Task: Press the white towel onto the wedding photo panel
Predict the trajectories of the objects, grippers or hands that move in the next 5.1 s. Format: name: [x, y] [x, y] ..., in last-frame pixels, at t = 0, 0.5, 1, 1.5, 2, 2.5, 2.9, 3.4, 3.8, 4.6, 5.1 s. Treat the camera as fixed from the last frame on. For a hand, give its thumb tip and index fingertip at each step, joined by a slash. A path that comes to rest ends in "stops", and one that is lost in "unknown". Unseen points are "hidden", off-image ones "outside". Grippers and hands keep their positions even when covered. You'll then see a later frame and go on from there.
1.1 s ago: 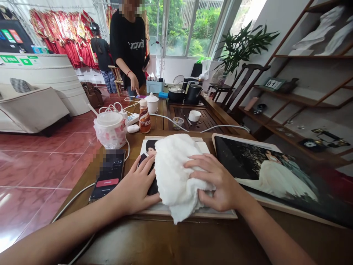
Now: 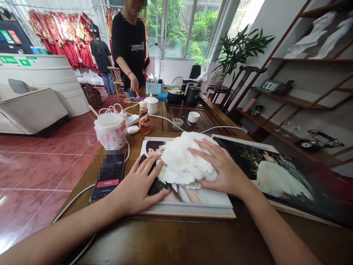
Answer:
white towel: [188, 159] [186, 161] [184, 164] [178, 172] [177, 172] [183, 165] [183, 165] [188, 160] [186, 163] [186, 162] [185, 167]
left hand: [168, 192]/[167, 163] [166, 192]/[166, 168] [164, 193]/[166, 170] [161, 194]/[168, 170] [163, 194]/[168, 169] [166, 192]/[166, 166] stops
right hand: [198, 179]/[189, 151] [198, 184]/[187, 157] [195, 188]/[184, 163] [196, 188]/[182, 168] [197, 185]/[185, 170] [199, 178]/[191, 168] [200, 176]/[193, 169] [202, 173]/[196, 165] [201, 176]/[195, 169] [201, 176]/[195, 168] [202, 178]/[195, 170]

